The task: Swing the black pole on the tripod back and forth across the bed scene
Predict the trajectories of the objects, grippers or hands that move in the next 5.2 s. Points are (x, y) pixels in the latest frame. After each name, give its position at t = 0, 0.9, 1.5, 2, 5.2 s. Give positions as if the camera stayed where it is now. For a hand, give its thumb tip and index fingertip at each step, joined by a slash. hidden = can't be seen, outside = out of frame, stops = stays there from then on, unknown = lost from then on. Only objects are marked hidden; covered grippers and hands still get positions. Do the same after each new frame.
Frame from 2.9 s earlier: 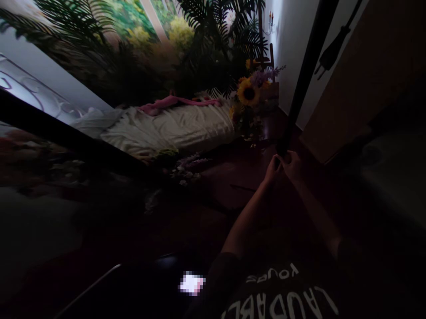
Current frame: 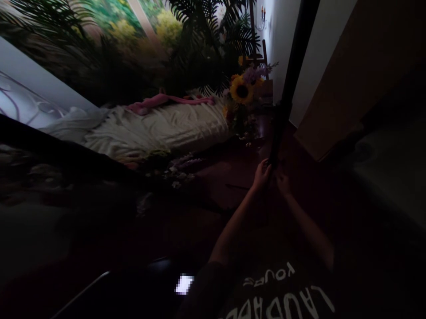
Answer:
black telescopic stand pole: (292, 80) (262, 135) stops
black telescopic stand pole: (83, 162) (23, 137) (14, 130) (1, 124) outside
left hand: (270, 164)/(269, 160) (179, 189)/(186, 188) (182, 186)/(187, 185) (184, 185)/(190, 185) (187, 183)/(186, 184)
right hand: (275, 171)/(273, 177) (216, 190)/(214, 200) (197, 185)/(197, 195) (198, 193)/(199, 193) (200, 189)/(200, 190)

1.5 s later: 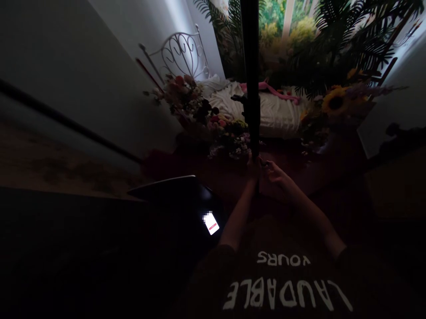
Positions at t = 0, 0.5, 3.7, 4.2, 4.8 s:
black telescopic stand pole: (252, 82) (254, 77) (253, 82) (252, 86) (260, 94)
left hand: (257, 155)/(258, 156) (258, 155)/(259, 157) (260, 154)/(257, 154) (259, 164)/(256, 161) (304, 178)/(300, 174)
right hand: (265, 160)/(261, 167) (264, 166)/(263, 167) (265, 164)/(264, 165) (283, 175)/(282, 171) (350, 197)/(347, 194)

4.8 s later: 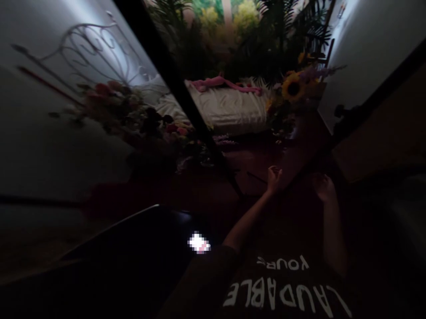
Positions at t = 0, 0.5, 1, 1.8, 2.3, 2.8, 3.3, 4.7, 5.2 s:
black telescopic stand pole: (363, 113) (377, 87) (371, 87) (382, 84) (387, 82) (381, 88) (380, 92) (350, 137) (350, 137)
black telescopic stand pole: (176, 87) (176, 87) (176, 87) (176, 87) (176, 87) (176, 87) (176, 87) (176, 87) (179, 96)
left hand: (280, 170)/(276, 167) (317, 165)/(315, 159) (316, 165)/(314, 160) (315, 164)/(314, 159) (316, 164)/(313, 158) (315, 163)/(314, 155) (315, 165)/(312, 158) (221, 184)/(223, 182) unknown
right hand: (323, 175)/(319, 173) (320, 167)/(321, 168) (318, 171)/(317, 172) (328, 123)/(352, 100) (329, 129)/(341, 110) (309, 153)/(315, 138) (326, 174)/(335, 168) (276, 177)/(278, 176) (240, 167)/(238, 169)

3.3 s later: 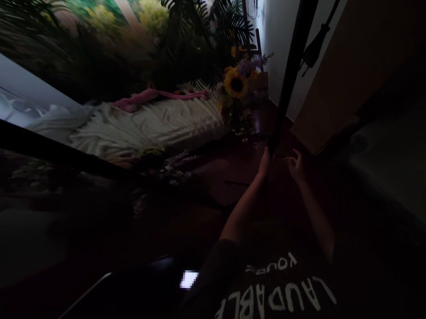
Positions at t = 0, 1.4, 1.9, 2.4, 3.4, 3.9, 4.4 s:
black telescopic stand pole: (290, 73) (267, 121) stops
black telescopic stand pole: (80, 161) (80, 161) (15, 138) (44, 132) outside outside outside
left hand: (276, 153)/(273, 147) (186, 210)/(188, 207) unknown
right hand: (287, 158)/(293, 150) (246, 177)/(247, 176) (201, 184)/(199, 188) (198, 186)/(200, 186) (173, 197)/(178, 193) (130, 189)/(153, 183) (103, 186)/(130, 182)

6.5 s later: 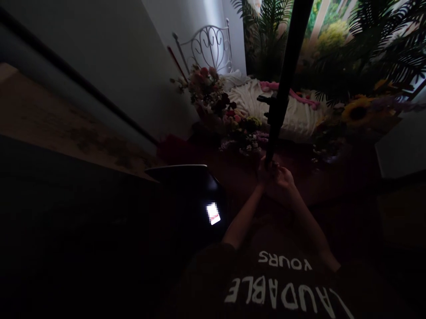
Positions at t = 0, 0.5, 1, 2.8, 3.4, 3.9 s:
black telescopic stand pole: (286, 82) (289, 91) stops
left hand: (269, 163)/(267, 158) (285, 188)/(282, 183) (358, 200)/(358, 192) stops
right hand: (279, 166)/(276, 168) (335, 206)/(335, 210) unknown

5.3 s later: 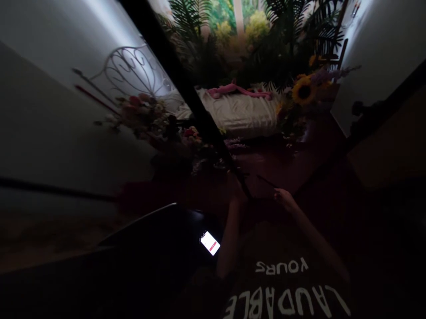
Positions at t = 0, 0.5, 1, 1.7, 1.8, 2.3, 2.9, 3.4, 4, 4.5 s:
black telescopic stand pole: (186, 93) (203, 87) (210, 85) (215, 82) (215, 81) (217, 82) (215, 87) (216, 86) (218, 82) (191, 92)
left hand: (229, 173)/(235, 169) (239, 168)/(237, 168) stops
right hand: (276, 190)/(275, 190) (245, 169)/(252, 175) (245, 174)/(251, 174) (202, 141)/(203, 104) (202, 138)/(201, 103) (218, 169)/(228, 144) (248, 179)/(252, 160) (250, 167)/(253, 163) (266, 175)/(264, 173) (325, 192)/(323, 188)

